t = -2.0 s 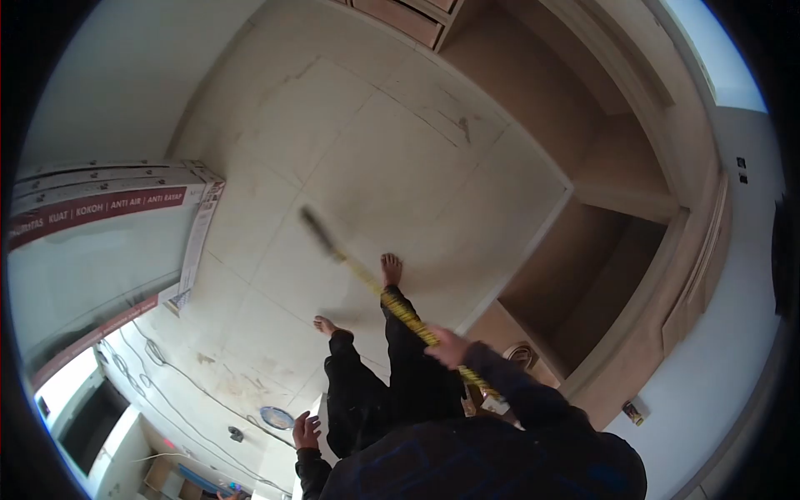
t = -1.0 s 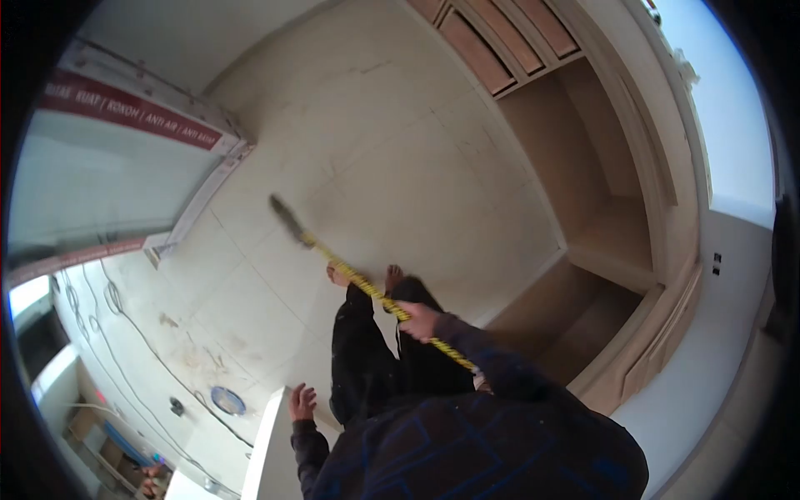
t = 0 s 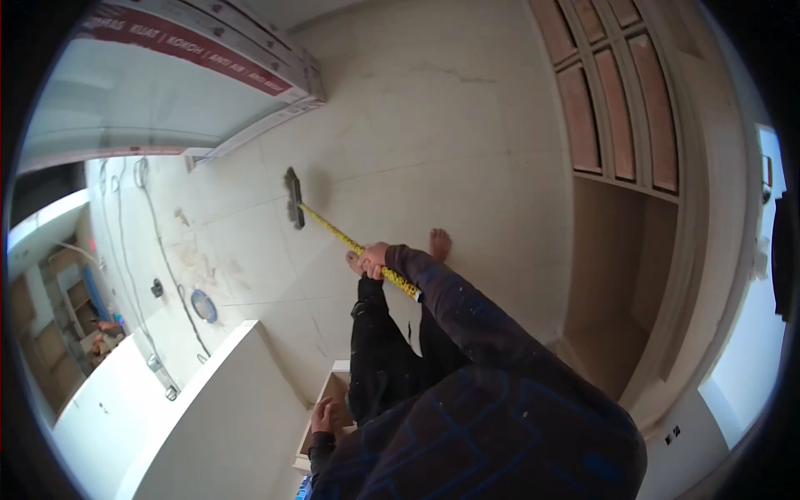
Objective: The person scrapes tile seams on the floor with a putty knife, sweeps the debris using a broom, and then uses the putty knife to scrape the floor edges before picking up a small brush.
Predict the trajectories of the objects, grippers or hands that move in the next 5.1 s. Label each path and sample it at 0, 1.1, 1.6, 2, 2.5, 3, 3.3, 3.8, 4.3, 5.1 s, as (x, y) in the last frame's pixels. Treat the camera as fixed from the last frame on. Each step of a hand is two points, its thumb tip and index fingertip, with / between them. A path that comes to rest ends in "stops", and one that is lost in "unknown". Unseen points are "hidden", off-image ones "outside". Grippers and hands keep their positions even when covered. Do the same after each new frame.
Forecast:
yellow-handled broom: (338, 232) (311, 216) (495, 72) (321, 123) (302, 134) (215, 229) (161, 269) (170, 239) (170, 224) (138, 250)
left hand: (328, 404)/(328, 398) (259, 324)/(264, 319) (290, 346)/(294, 342) (341, 343)/(346, 338) (342, 337)/(348, 331) (291, 352)/(295, 346) (287, 355)/(293, 350) (259, 354)/(265, 348) (222, 351)/(229, 346) (193, 340)/(200, 336)
right hand: (362, 266)/(367, 274) (358, 254)/(358, 246) (497, 111)/(504, 117) (336, 149)/(342, 146) (354, 138)/(352, 134) (220, 234)/(219, 232) (164, 266)/(164, 265) (165, 239)/(163, 241) (172, 224)/(169, 220) (135, 243)/(135, 242)

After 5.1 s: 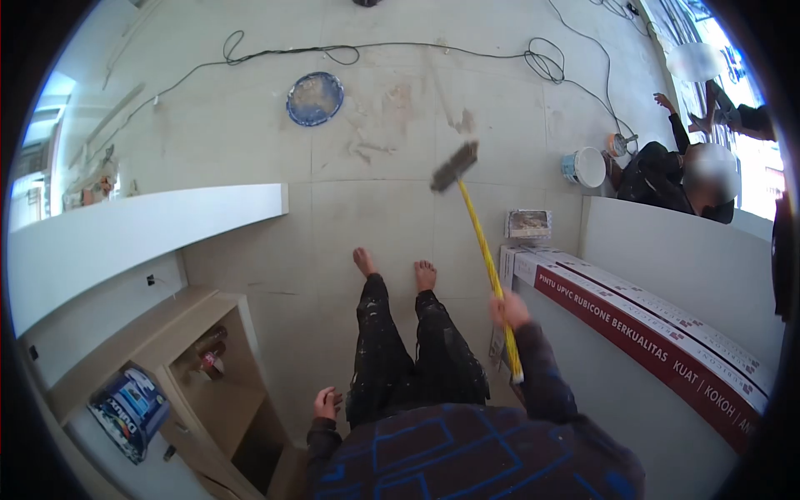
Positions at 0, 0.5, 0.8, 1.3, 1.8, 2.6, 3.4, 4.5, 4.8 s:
yellow-handled broom: (481, 241) (426, 321) (396, 241) (417, 310) (383, 169) (355, 210) (340, 219) (319, 209) (271, 298)
left hand: (330, 390)/(333, 385) (252, 291)/(257, 287) (262, 278)/(267, 277) (260, 260)/(265, 259) (250, 285)/(256, 283) (339, 367)/(342, 361) (359, 371)/(361, 367) (374, 407)/(375, 401) (347, 423)/(350, 417)
right hand: (496, 297)/(497, 304) (412, 344)/(415, 346) (379, 268)/(379, 273) (382, 342)/(387, 337) (365, 204)/(367, 207) (401, 216)/(395, 214) (376, 215)/(370, 218) (353, 212)/(351, 208) (288, 297)/(287, 294)

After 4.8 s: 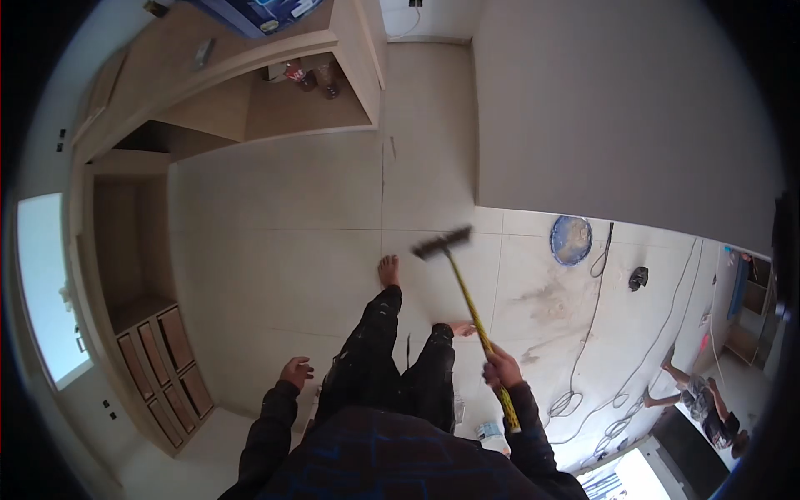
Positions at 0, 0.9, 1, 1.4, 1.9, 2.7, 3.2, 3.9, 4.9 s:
yellow-handled broom: (471, 309) (448, 286) (413, 256) (418, 246) (441, 296) (537, 369) (505, 384) (520, 378) (493, 359)
left hand: (304, 365)/(306, 360) (287, 350)/(292, 347) (284, 351)/(289, 347) (281, 354)/(284, 350) (307, 338)/(310, 335) (449, 339)/(443, 331) (517, 331)/(510, 322) (502, 277)/(497, 270) (465, 352)/(469, 333)
right hand: (487, 351)/(483, 340) (431, 311)/(434, 295) (416, 290)/(416, 273) (430, 277)/(428, 266) (465, 341)/(462, 326) (546, 418)/(546, 408) (523, 400)/(518, 397) (507, 416)/(505, 416) (450, 408)/(445, 404)

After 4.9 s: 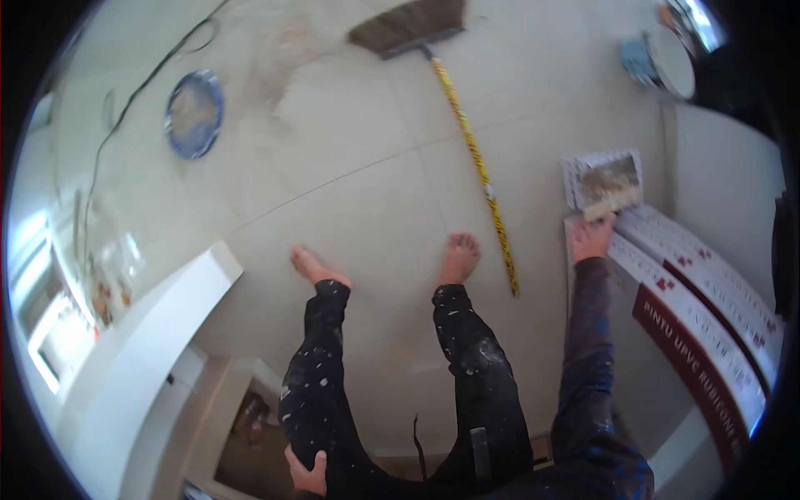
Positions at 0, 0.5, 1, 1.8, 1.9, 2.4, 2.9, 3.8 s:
wide putty knife with wooden grip: (609, 187) (599, 186) (235, 414) (221, 369) (225, 363) (219, 359) (216, 361) (200, 353)
left hand: (324, 447)/(297, 433) (340, 473)/(318, 465) (301, 460)/(291, 455) (269, 362)/(269, 362) (264, 363)/(262, 365) (260, 352)/(263, 363) (247, 328)/(254, 349) (246, 327)/(254, 348)
right hand: (597, 216)/(590, 213) (606, 203)/(600, 197) (292, 411)/(287, 391) (234, 351)/(230, 351) (239, 347)/(235, 346) (230, 343)/(227, 344) (227, 345)/(224, 348) (201, 344)/(202, 343)

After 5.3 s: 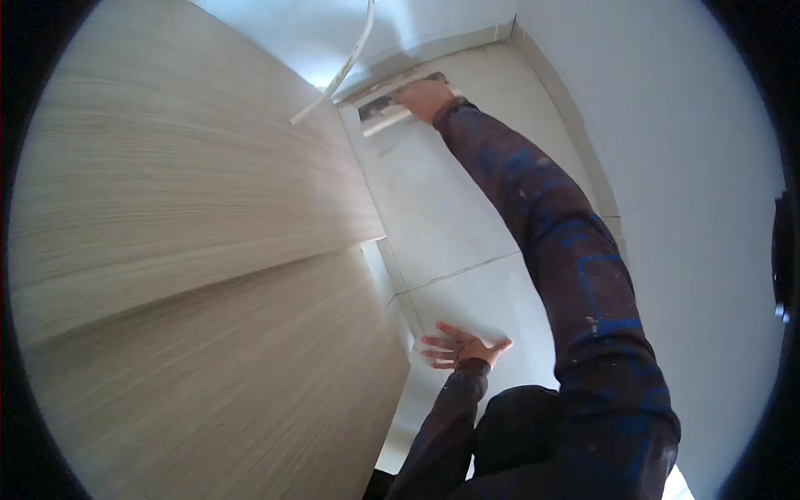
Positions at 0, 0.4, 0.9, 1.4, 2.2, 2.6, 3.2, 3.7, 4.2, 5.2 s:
wide putty knife with wooden grip: (404, 104) (398, 106) (393, 87) (525, 284) outside outside outside hidden hidden hidden
left hand: (503, 335)/(432, 326) (507, 336)/(434, 325) (504, 335)/(432, 326) (510, 342)/(436, 332) (533, 450)/(544, 419) (525, 489)/(546, 463) outside unknown
right hand: (407, 98)/(394, 93) (404, 95)/(398, 93) (404, 84)/(403, 85) (546, 307)/(539, 282) outside outside outside unknown

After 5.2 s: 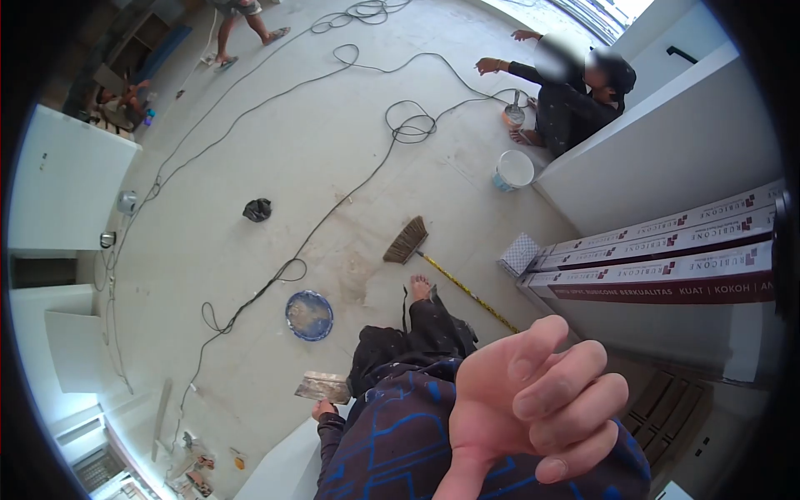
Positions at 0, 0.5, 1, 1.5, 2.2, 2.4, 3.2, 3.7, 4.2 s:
wide putty knife with wooden grip: (324, 387) (305, 379) (314, 386) (317, 392) (312, 388) (315, 391) (314, 388) (309, 384) (310, 384)
left hand: (324, 395)/(325, 397) (305, 387)/(307, 389) (314, 392)/(315, 395) (327, 404)/(325, 404) (316, 395)/(319, 399) (318, 397)/(322, 400) (321, 399)/(321, 401) (310, 391)/(314, 393) (312, 392)/(315, 394)
right hand: (416, 498)/(555, 490) outside outside unknown

